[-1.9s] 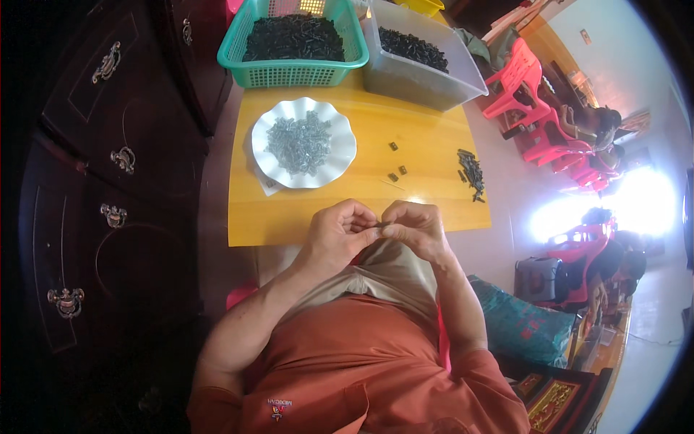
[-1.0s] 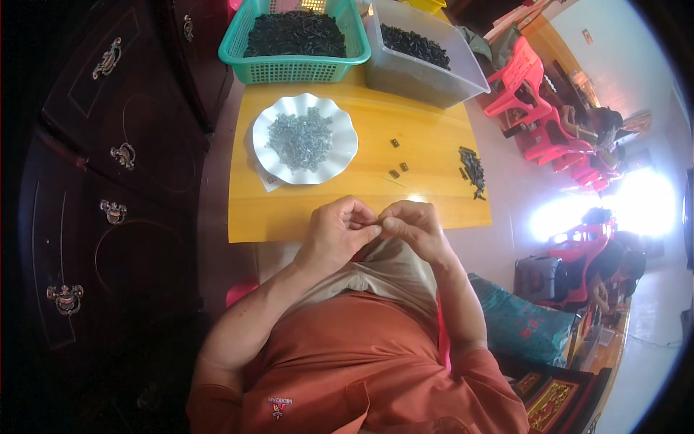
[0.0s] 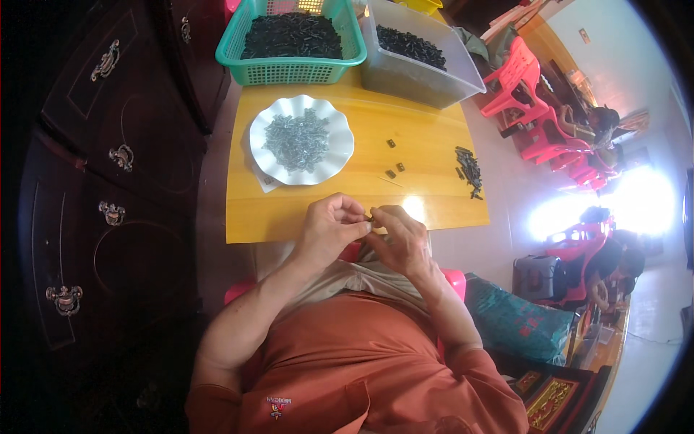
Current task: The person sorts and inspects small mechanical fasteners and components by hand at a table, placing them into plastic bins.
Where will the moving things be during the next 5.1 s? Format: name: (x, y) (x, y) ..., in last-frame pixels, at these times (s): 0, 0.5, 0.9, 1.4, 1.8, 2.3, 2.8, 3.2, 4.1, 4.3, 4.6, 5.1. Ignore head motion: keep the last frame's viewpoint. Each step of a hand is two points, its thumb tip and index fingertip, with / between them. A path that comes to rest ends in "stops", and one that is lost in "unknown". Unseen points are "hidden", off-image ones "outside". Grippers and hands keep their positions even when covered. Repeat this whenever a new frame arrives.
small black plastic clip piece: (370, 218) (368, 219) (407, 204) (403, 200) hidden hidden hidden hidden hidden hidden hidden hidden
small black plastic clip piece: (400, 166) (400, 166) (400, 166) (400, 166) (400, 166) (400, 166) (400, 166) (400, 166) (400, 188) (401, 195) (402, 205) (399, 209)
left hand: (369, 226)/(362, 213) (368, 228)/(362, 216) (408, 256)/(412, 249) outside outside outside (465, 382)/(473, 388) (468, 315)/(477, 317) (394, 203)/(391, 196) (399, 210)/(402, 203) (394, 209)/(397, 205) (397, 215)/(394, 212)
right hand: (369, 233)/(376, 210) (370, 235)/(373, 218) (399, 213)/(410, 196) (396, 209)/(405, 194) (349, 58)/(361, 52) (354, 110)/(358, 102) (335, 129)/(337, 123) (374, 127)/(371, 119) (407, 195)/(401, 186) (404, 212)/(401, 203) stops

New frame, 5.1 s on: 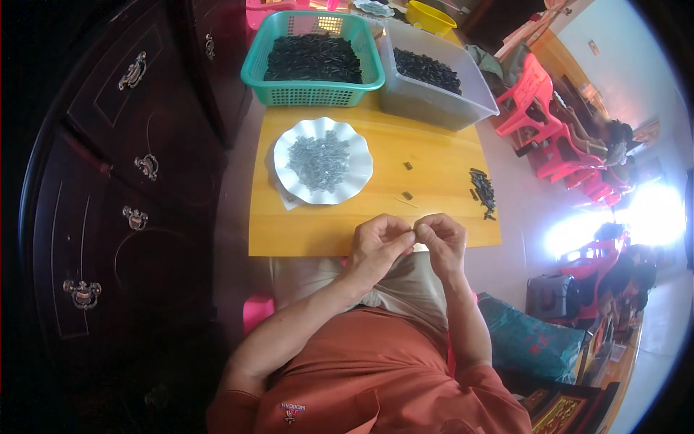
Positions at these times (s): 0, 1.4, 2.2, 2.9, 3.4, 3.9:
small black plastic clip piece: (414, 229) (404, 219) (398, 215) (395, 212) stops
left hand: (412, 235)/(410, 232) (405, 226)/(403, 224) (399, 220)/(397, 219) (398, 216)/(395, 218) stops
right hand: (420, 228)/(419, 224) (369, 166)/(366, 159) (353, 158)/(353, 155) (350, 158)/(342, 154) (354, 157)/(351, 156) (358, 158)/(361, 158)

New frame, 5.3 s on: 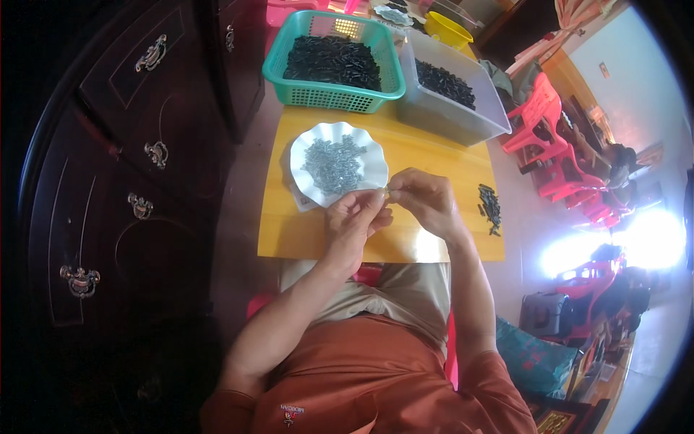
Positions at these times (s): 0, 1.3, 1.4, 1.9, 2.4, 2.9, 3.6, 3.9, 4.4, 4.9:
small black plastic clip piece: (386, 193) (371, 190) (370, 189) (375, 191) (387, 199) (395, 206) (397, 210) (398, 211) (396, 213) (399, 218)
left hand: (378, 194)/(382, 194) (367, 189)/(370, 191) (366, 189)/(368, 190) (370, 191)/(375, 193) (380, 199)/(386, 202) (389, 208)/(392, 206) (394, 213)/(392, 208) (394, 213)/(394, 207) (396, 219)/(392, 209) (400, 225)/(395, 212)
right hand: (393, 194)/(392, 189) (378, 167)/(376, 169) (374, 164)/(373, 168) (381, 191)/(376, 194) (393, 196)/(387, 197) (406, 201)/(402, 204) (411, 207)/(407, 211) (415, 206)/(409, 212) unknown

